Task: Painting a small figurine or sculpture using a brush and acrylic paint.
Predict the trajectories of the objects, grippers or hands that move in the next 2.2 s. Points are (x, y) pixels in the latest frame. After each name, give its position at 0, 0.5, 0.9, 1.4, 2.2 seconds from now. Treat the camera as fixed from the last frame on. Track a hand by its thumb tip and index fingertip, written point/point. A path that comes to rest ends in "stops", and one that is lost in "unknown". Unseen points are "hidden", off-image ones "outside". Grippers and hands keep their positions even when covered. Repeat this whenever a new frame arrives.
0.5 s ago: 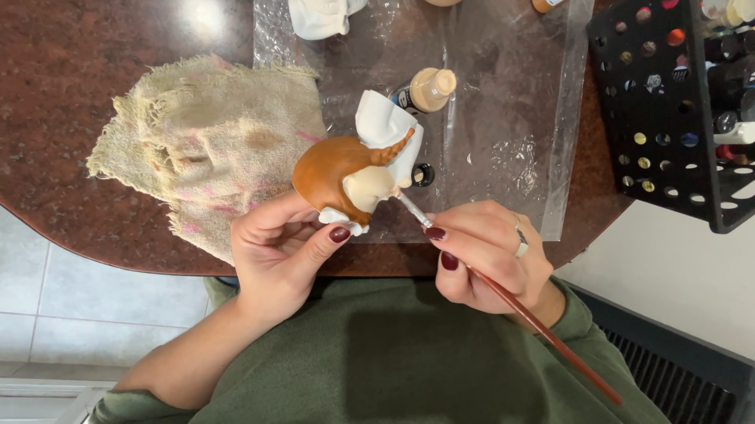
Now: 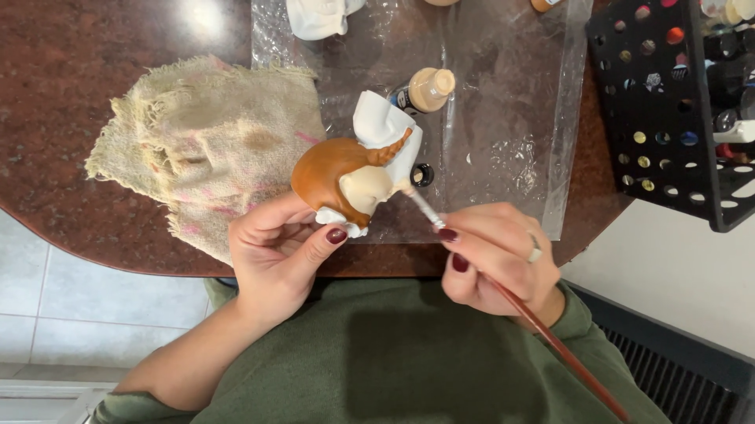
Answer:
small figurine with brown hair: (359, 172) (356, 175) (376, 188) (388, 196) (385, 194)
red-handled paintbrush: (516, 304) (528, 292) (586, 312) (498, 371) (496, 371)
left hand: (336, 233)/(331, 195) (317, 226)/(317, 190) (296, 205)/(325, 173) (308, 214)/(338, 195) (303, 215)/(337, 193)
right hand: (451, 243)/(455, 234) (459, 248)/(465, 237) (544, 285)/(571, 275) (453, 316)/(481, 323) (452, 317)/(474, 318)

